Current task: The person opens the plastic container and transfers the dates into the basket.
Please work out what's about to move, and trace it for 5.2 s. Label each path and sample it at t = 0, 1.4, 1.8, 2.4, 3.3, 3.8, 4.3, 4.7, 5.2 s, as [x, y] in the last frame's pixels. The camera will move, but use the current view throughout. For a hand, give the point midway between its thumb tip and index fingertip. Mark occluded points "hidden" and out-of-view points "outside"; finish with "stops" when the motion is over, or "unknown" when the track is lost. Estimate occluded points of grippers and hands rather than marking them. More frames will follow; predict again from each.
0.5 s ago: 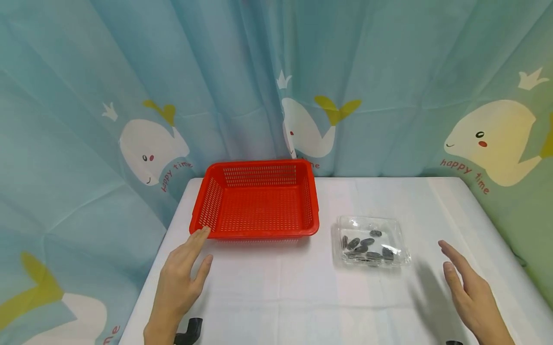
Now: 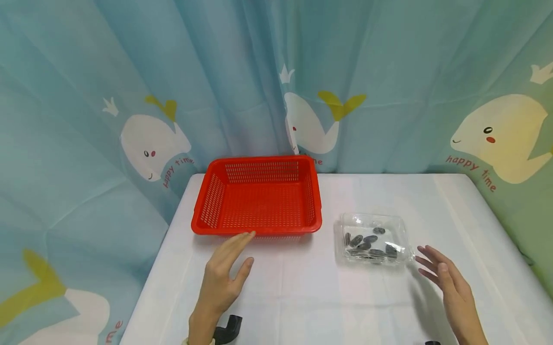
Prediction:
clear plastic clamshell container: [373, 239] [373, 238] [375, 237] [366, 230] stops
left hand: [252, 247] [358, 259] [372, 255] [391, 256] [399, 257] [402, 256] [401, 257] [401, 254] [400, 253]
right hand: [433, 257] [414, 261] [410, 259] [403, 254] [403, 256] unknown

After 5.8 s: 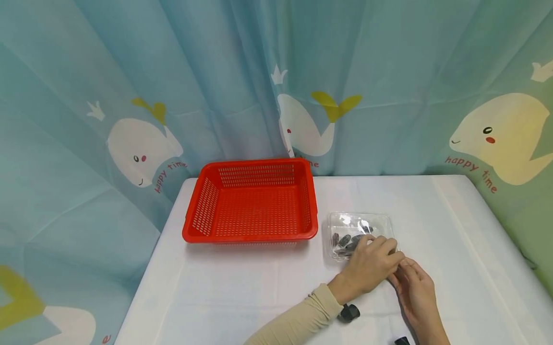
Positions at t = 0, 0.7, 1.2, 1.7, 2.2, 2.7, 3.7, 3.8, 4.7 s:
clear plastic clamshell container: [360, 235] [361, 235] [363, 235] [365, 235] [368, 239] stops
left hand: [400, 260] [400, 260] [407, 259] [396, 261] [365, 255] [352, 257] [343, 258] [343, 258] [345, 254]

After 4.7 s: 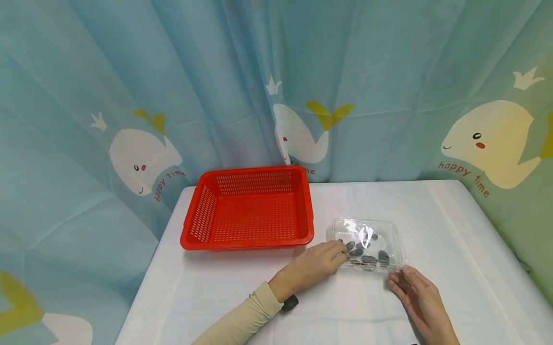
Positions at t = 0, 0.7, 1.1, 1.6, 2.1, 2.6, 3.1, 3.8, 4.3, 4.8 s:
clear plastic clamshell container: [366, 244] [366, 245] [371, 244] [373, 244] [376, 241] [376, 239] [377, 237] [373, 235] stops
left hand: [341, 258] [342, 256] [346, 243] [353, 219] [353, 206] [350, 203] [347, 206] [340, 212] stops
right hand: [401, 267] [401, 267] [402, 270] [409, 271] [414, 271] stops

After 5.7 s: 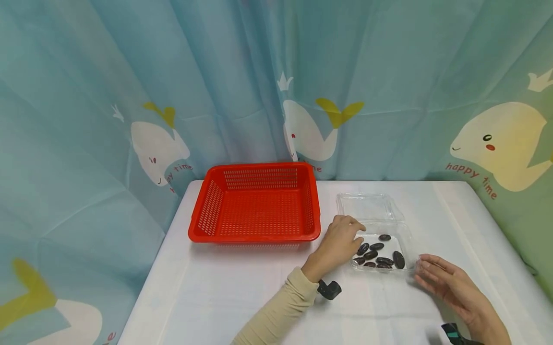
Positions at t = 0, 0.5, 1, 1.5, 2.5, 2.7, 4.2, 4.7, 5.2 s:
dark brown date: [377, 246] [377, 246] [377, 246] [380, 245] hidden hidden [373, 208] [336, 191] [312, 187]
left hand: [365, 235] [382, 245] [381, 242] [383, 245] [381, 248] [387, 247] [374, 212] [338, 189] [313, 183]

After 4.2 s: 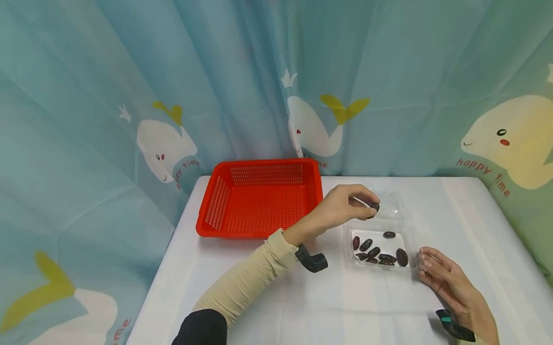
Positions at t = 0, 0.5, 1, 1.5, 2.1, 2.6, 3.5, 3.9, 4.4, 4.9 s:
dark brown date: [375, 206] [338, 189] [316, 184] [304, 183] [296, 188] [296, 192] [295, 195] stops
left hand: [377, 210] [341, 186] [317, 180] [302, 177] [297, 184] [295, 187] [295, 190] [296, 191] [303, 178] [317, 178]

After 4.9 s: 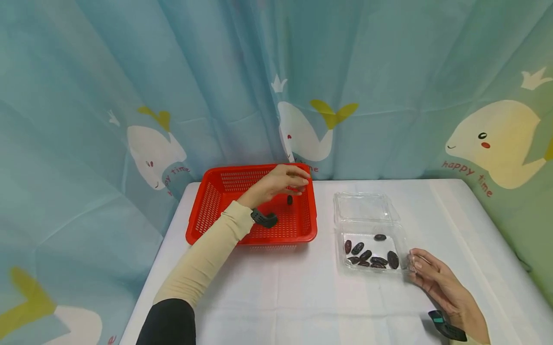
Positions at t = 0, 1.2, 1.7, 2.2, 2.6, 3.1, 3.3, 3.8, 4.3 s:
left hand: [308, 181] [372, 237] [375, 243] [376, 244] [380, 253] [379, 259] [375, 259] [371, 259] [376, 252]

